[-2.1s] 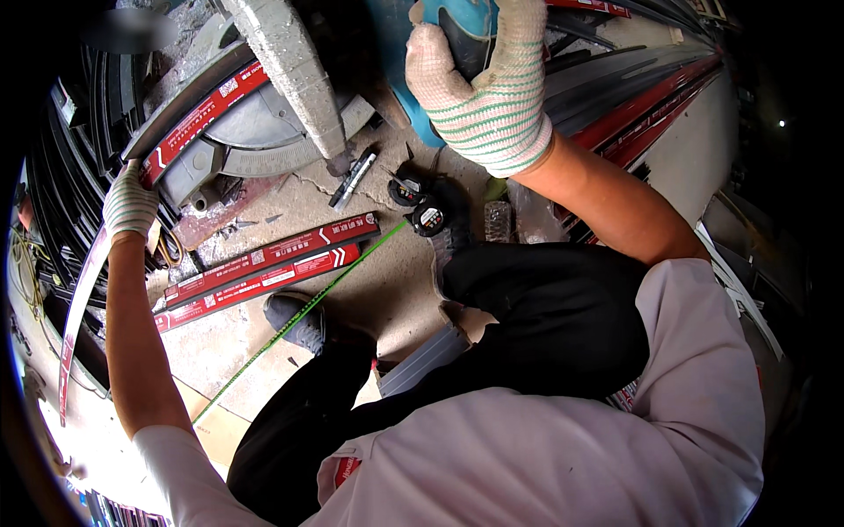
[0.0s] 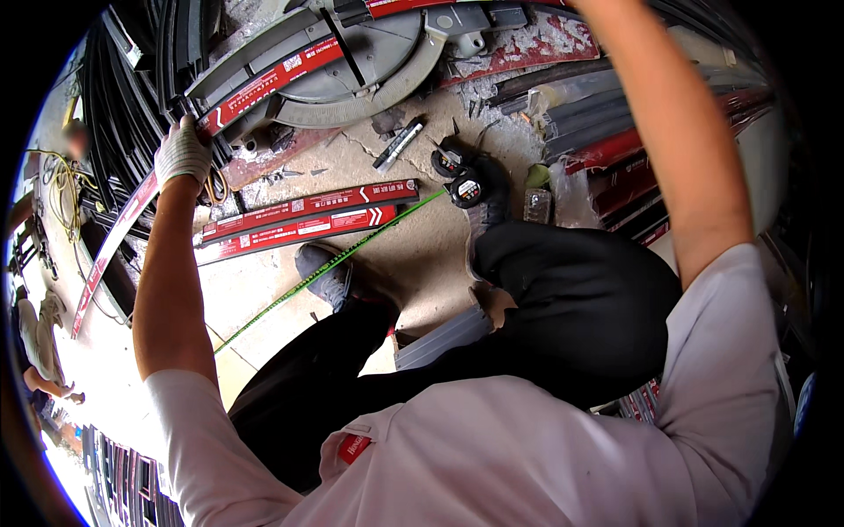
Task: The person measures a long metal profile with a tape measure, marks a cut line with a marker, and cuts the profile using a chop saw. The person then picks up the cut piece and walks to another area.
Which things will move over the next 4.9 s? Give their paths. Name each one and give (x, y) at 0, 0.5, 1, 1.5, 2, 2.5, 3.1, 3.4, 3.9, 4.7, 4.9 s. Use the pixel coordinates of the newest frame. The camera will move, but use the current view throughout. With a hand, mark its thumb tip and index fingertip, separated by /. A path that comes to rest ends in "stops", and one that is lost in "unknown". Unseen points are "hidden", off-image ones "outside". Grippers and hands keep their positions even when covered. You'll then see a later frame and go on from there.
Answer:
long red-labelled metal profile: (171, 161) (178, 181) (184, 180) (194, 173) (184, 177) (184, 182) (194, 169) (193, 166) (172, 176) (179, 168) (179, 168)
black tape measure with wrist strap: (450, 158) (450, 158) (449, 160) (490, 123) (377, 160) (357, 168) (317, 172) stops
black tape measure with green blade: (467, 190) (467, 190) (467, 190) (467, 190) (467, 190) (467, 190) (439, 204) (438, 203) (470, 197) (486, 177) (478, 183)
left hand: (201, 133)/(189, 125) (198, 159)/(186, 139) (208, 166)/(192, 143) (227, 154)/(206, 138) (216, 146)/(199, 135) (217, 146)/(202, 139) (223, 143)/(207, 134) (220, 139)/(203, 131) (212, 162)/(186, 138) (304, 307)/(298, 313) (308, 304)/(303, 311)
right hand: outside (473, 172)/(433, 144) (454, 172)/(439, 141) (468, 142)/(483, 107) (382, 175)/(392, 140) (381, 180)/(380, 171) (441, 208)/(430, 178) (444, 212)/(429, 185) (468, 197)/(458, 185) (483, 171)/(471, 160) (479, 179)/(467, 169)

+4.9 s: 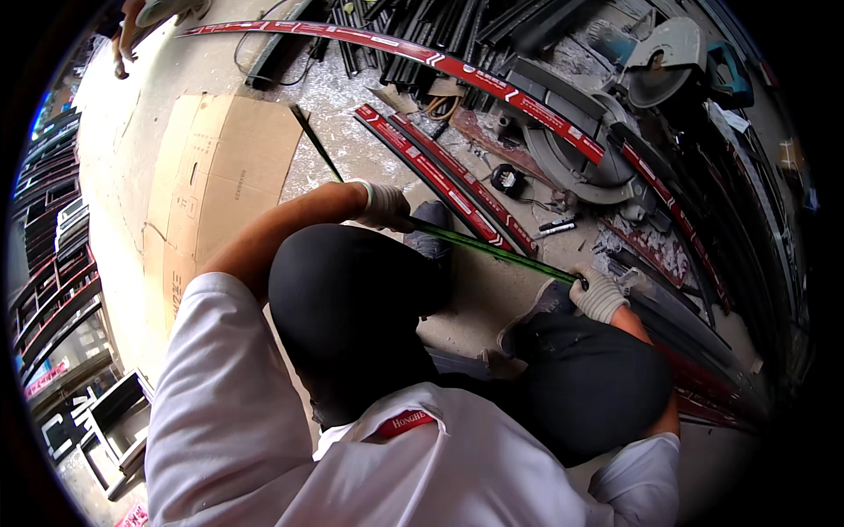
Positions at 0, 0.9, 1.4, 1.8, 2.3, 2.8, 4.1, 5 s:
long red-labelled metal profile: (462, 71) (462, 71) (437, 66) (405, 61) outside outside hidden hidden
black tape measure with green blade: (582, 282) (561, 287) (566, 291) (615, 314) (649, 315) hidden hidden hidden
left hand: (415, 231)/(398, 231) (478, 238)/(477, 234) (439, 51)/(460, 68) (424, 51)/(425, 55) outside outside unknown
right hand: (576, 284)/(573, 273) (555, 281)/(553, 266) (560, 286)/(559, 274) (607, 311)/(604, 302) (634, 323)/(633, 303) unknown

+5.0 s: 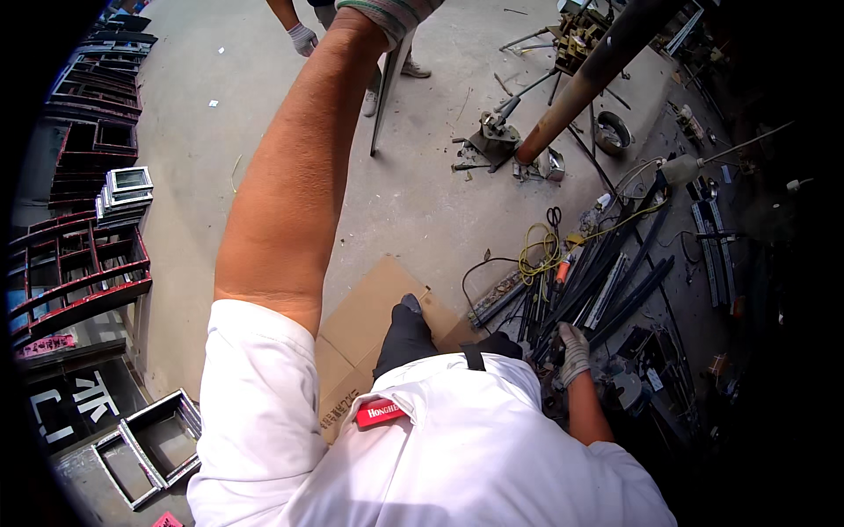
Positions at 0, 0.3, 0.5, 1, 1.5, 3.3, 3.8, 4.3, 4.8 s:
long red-labelled metal profile: (398, 46) outside outside outside outside outside outside outside outside
black tape measure with green blade: (559, 350) (501, 201) (449, 123) (463, 73) (495, 56) (577, 2) outside outside outside
right hand: (565, 324)/(563, 322) (500, 177)/(497, 171) (437, 104)/(440, 102) (449, 64)/(454, 67) (493, 48)/(498, 52) outside/(578, 3) outside outside (609, 2)/(608, 2)

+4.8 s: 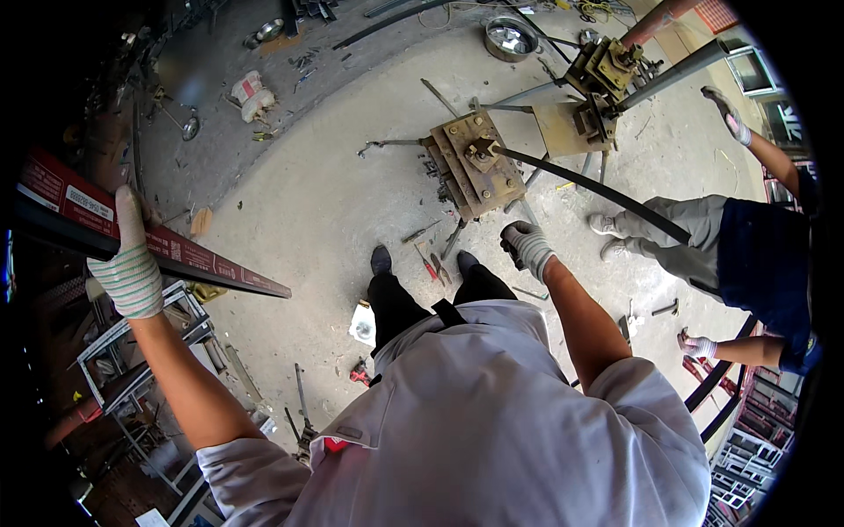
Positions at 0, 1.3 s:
long red-labelled metal profile: (132, 240) (307, 245)
black tape measure with green blade: (514, 245) (439, 280)
left hand: (131, 189)/(135, 204) (317, 240)/(312, 246)
right hand: (505, 230)/(502, 238) (434, 273)/(433, 275)

